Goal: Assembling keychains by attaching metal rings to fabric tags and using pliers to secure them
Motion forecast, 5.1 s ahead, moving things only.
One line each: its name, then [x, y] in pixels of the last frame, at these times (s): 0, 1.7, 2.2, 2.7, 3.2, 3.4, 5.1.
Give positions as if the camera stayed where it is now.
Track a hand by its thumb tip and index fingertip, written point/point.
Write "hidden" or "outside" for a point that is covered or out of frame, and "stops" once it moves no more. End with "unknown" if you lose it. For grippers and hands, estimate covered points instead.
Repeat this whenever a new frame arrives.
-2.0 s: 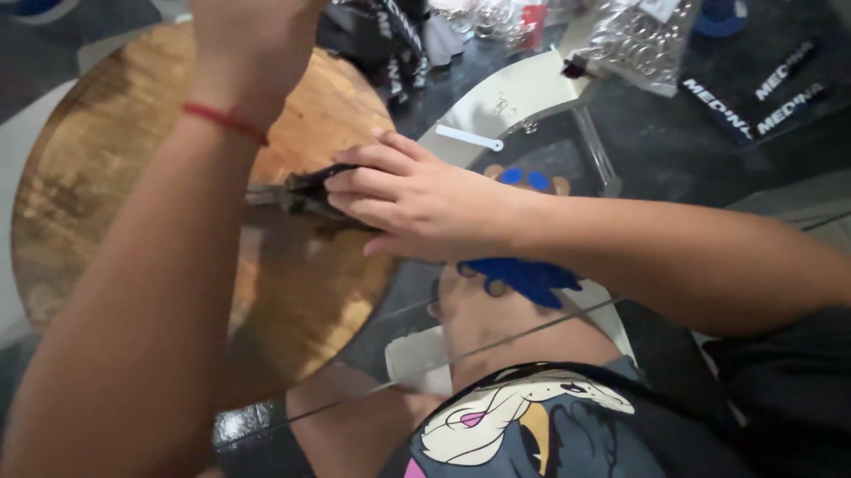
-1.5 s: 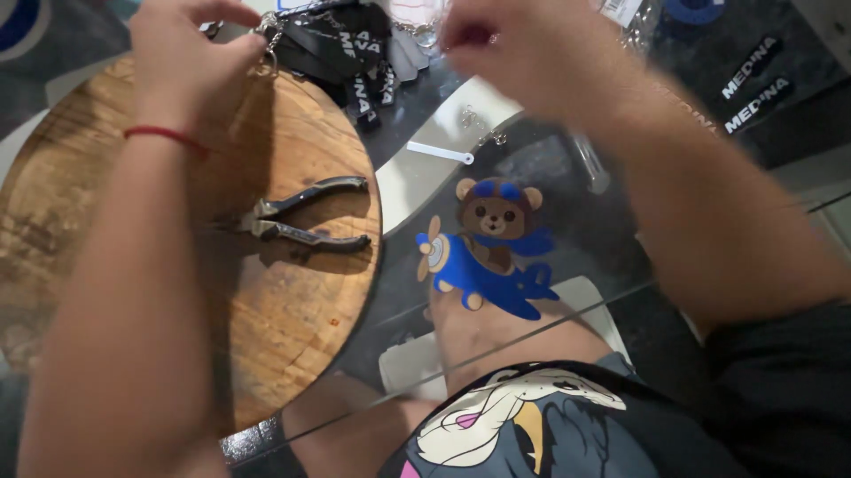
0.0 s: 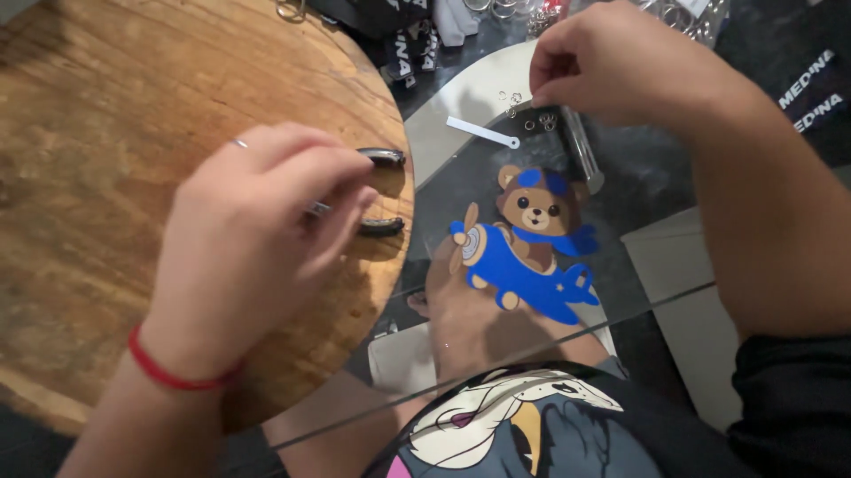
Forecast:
black MEDINA fabric tag: [754, 122] [754, 122] [679, 116] [588, 109] [472, 101] [435, 108] [335, 162]
small metal jump ring: [521, 106] [383, 192] [342, 139] [331, 135] [351, 148] [343, 140] [318, 146]
left hand: [367, 187]/[361, 178] [367, 189]/[367, 203] [326, 144]/[332, 163] [317, 147]/[321, 159] [337, 156]/[346, 163] [332, 153]/[339, 161] [305, 154]/[314, 169]

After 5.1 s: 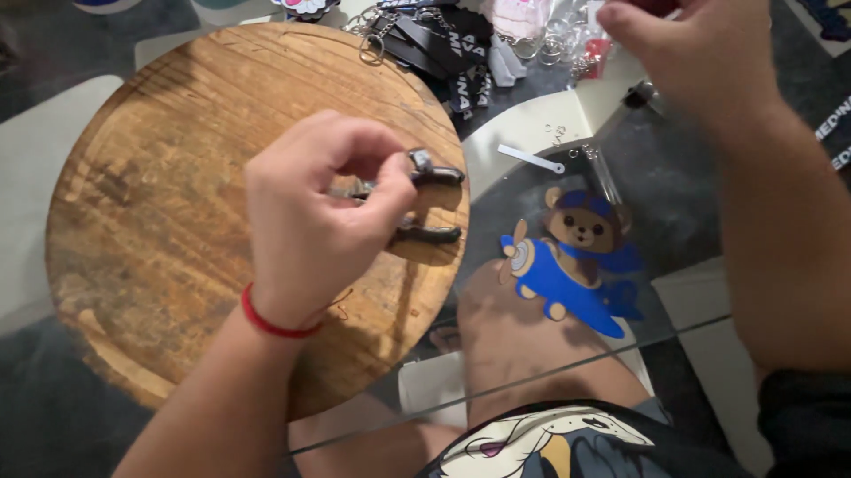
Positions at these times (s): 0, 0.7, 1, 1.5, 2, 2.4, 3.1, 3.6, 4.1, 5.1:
black MEDINA fabric tag: [420, 165] [405, 162] [406, 162] [407, 163] [401, 179] [404, 171] [405, 164] [407, 166] [410, 168] [451, 183]
metal key ring with chain: hidden hidden hidden hidden hidden [586, 69] [581, 77] [528, 123] [514, 106] [481, 117]
left hand: [396, 157]/[403, 169] [379, 149]/[382, 161] [378, 151]/[384, 166] [379, 150]/[385, 166] [381, 148]/[384, 163] [382, 147]/[385, 165] [382, 145]/[387, 162] [383, 147]/[388, 165] [388, 150]/[394, 165] [434, 187]/[439, 194]
right hand: [598, 13]/[617, 9] [536, 69]/[539, 74] [572, 65]/[578, 50] [547, 58]/[538, 43] [610, 46]/[604, 46] [601, 79]/[601, 59] [567, 101]/[569, 97] [536, 106]/[539, 86] [519, 102]/[524, 101] [499, 150]/[485, 118]

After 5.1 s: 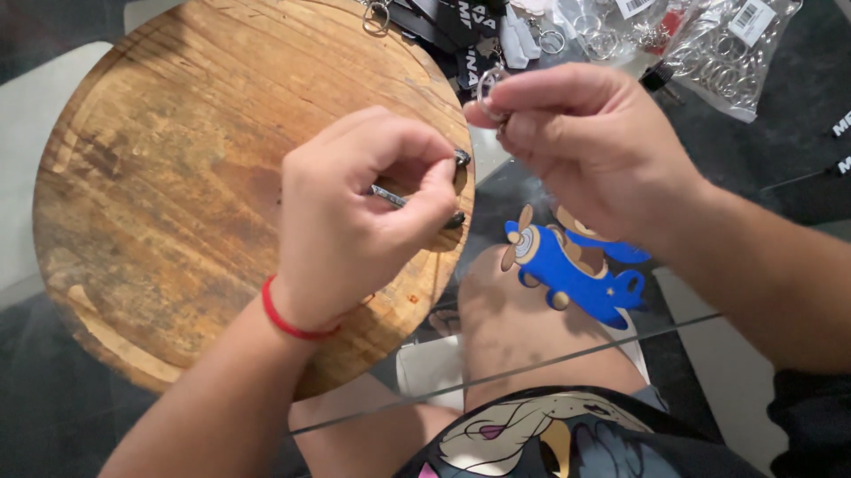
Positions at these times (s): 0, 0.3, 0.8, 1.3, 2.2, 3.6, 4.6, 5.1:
needle-nose pliers: [391, 194] [391, 194] [391, 194] [391, 194] [391, 194] [567, 94] [546, 111] [545, 109]
black MEDINA fabric tag: [460, 165] [470, 176] [468, 174] [474, 179] [436, 175] [376, 161] [391, 166] [390, 164]
metal key ring with chain: [493, 93] [483, 122] [487, 126] [484, 130] [458, 132] [389, 146] [400, 173] [403, 165]
small metal jump ring: hidden hidden [471, 159] [474, 163] [436, 137] [379, 119] [402, 138] [406, 130]
left hand: [441, 168]/[446, 176] [450, 173]/[460, 176] [449, 165]/[449, 183] [449, 163]/[452, 184] [414, 139]/[419, 152] [337, 119]/[353, 140] [355, 145]/[375, 162] [357, 138]/[376, 154]
right hand: [511, 131]/[498, 95] [508, 151]/[492, 113] [495, 165]/[501, 127] [486, 172]/[501, 135] [472, 151]/[470, 115] [554, 145]/[630, 95] [534, 145]/[609, 112] [536, 135]/[611, 117]

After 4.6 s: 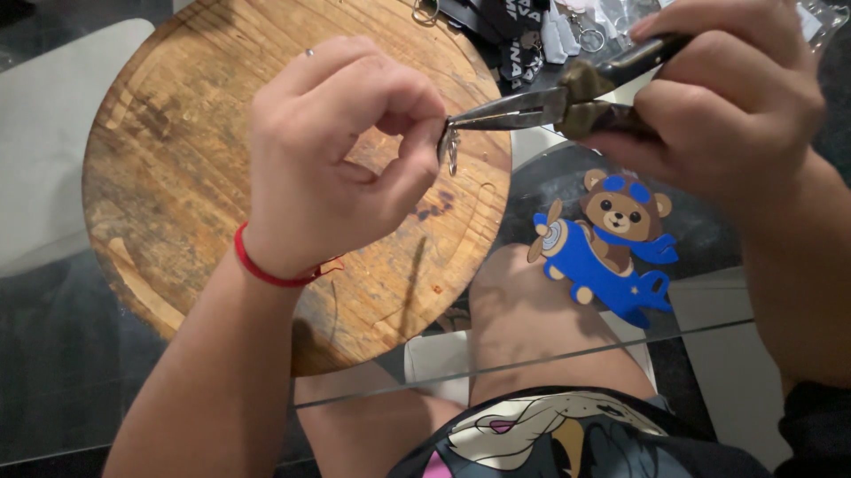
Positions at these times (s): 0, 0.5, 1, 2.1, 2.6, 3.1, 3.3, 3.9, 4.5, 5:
needle-nose pliers: [601, 98] [599, 97] [603, 97] [606, 103] [609, 102] [604, 101] [602, 109] [607, 110] [553, 127] [579, 95]
black MEDINA fabric tag: [443, 143] [443, 140] [451, 157] [449, 137] [469, 133] [490, 146] [481, 145] [471, 167] [428, 146] [419, 121]
metal key ring with chain: [452, 150] [457, 141] [464, 134] [455, 144] [474, 147] [485, 157] [478, 159] [473, 159] [437, 123] [432, 96]
small metal jump ring: [449, 121] [454, 114] [455, 109] [457, 109] [461, 102] [465, 98] [462, 96] [470, 97] [432, 75] [422, 55]
left hand: [409, 122]/[429, 137] [413, 113]/[432, 129] [419, 111]/[440, 126] [441, 87]/[448, 103] [433, 87]/[447, 97] [442, 97]/[446, 82] [439, 94]/[444, 90] [443, 97]/[447, 91] [401, 72]/[414, 81] [398, 63]/[406, 53]
right hand: [575, 140]/[653, 112] [577, 130]/[654, 117] [584, 138]/[664, 117] [582, 145]/[664, 122] [589, 147]/[661, 112] [591, 134]/[657, 113] [591, 139]/[659, 128] [592, 141]/[660, 124] [565, 153]/[614, 165] [606, 130]/[629, 134]

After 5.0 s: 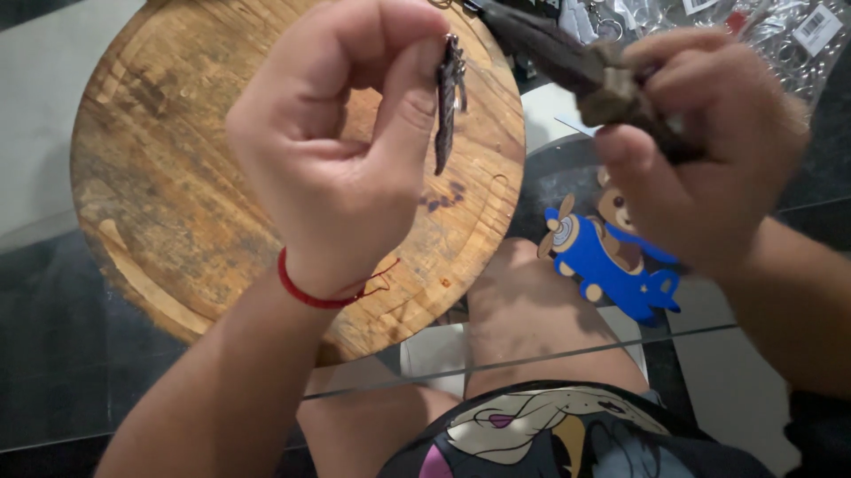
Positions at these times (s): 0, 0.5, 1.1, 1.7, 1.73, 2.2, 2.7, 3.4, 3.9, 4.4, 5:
needle-nose pliers: [614, 88] [634, 79] [631, 87] [649, 92] [649, 93] [637, 111] [664, 86] [510, 155] [472, 154] stops
black MEDINA fabric tag: [444, 109] [458, 93] [470, 103] [478, 126] [479, 126] [474, 143] [479, 125] [515, 135] [497, 175] [560, 168] [580, 201]
metal key ring with chain: [460, 82] [467, 89] [475, 120] [494, 124] [493, 124] [486, 143] [487, 135] [512, 157] [507, 141] hidden hidden
small metal jump ring: [452, 37] [469, 63] [477, 69] [489, 84] [488, 87] [484, 103] [492, 86] [519, 123] [508, 120] [551, 161] [571, 171]
left hand: [425, 45]/[436, 34] [446, 36]/[455, 46] [465, 46]/[468, 55] [465, 61]/[478, 75] [467, 63]/[475, 78] [459, 93]/[477, 87] [450, 64]/[474, 82] [496, 138]/[503, 123] [482, 115]/[499, 121] [544, 168]/[542, 173] [547, 154]/[581, 148]
right hand: [629, 125]/[651, 131] [602, 113]/[687, 99] [593, 117]/[686, 116] [622, 118]/[698, 97] [622, 123]/[697, 92] [614, 155]/[677, 134] [657, 117]/[705, 108] [505, 164]/[534, 162] [530, 120]/[529, 125] [542, 188]/[535, 175] [579, 192]/[541, 177]

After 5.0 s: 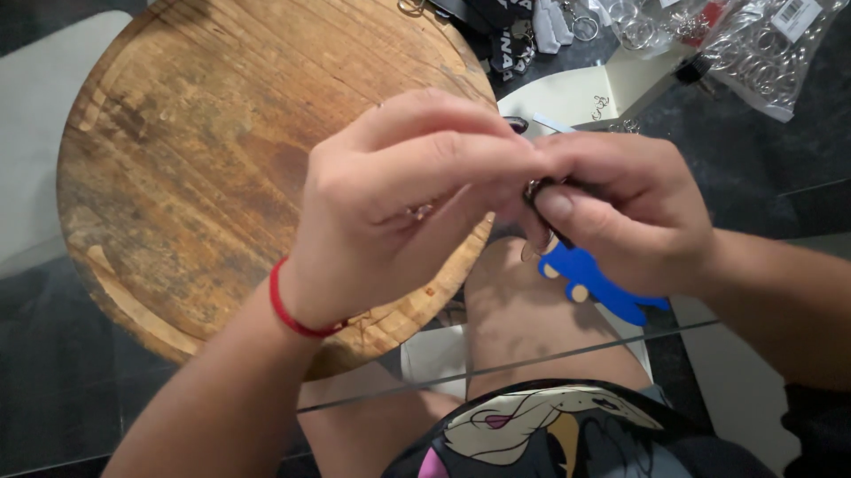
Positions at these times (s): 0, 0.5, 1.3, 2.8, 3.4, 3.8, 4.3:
needle-nose pliers: [459, 157] [459, 157] [416, 160] [492, 141] [480, 173] [493, 190] [499, 200]
black MEDINA fabric tag: [548, 212] [536, 200] [616, 97] [661, 129] [649, 172] [657, 189] [641, 190]
small metal jump ring: [537, 183] [552, 136] [571, 78] [655, 131] hidden hidden hidden
left hand: [506, 170]/[540, 162] [496, 184]/[527, 184] [518, 208]/[472, 186] [489, 159]/[433, 199] [439, 158]/[444, 187] [484, 161]/[440, 217] [511, 147]/[499, 142]
right hand: [550, 201]/[513, 187] [529, 205]/[523, 230] [583, 75]/[567, 98] [675, 136]/[630, 165] [668, 184]/[643, 228] [677, 200]/[649, 244] [658, 202]/[644, 246]

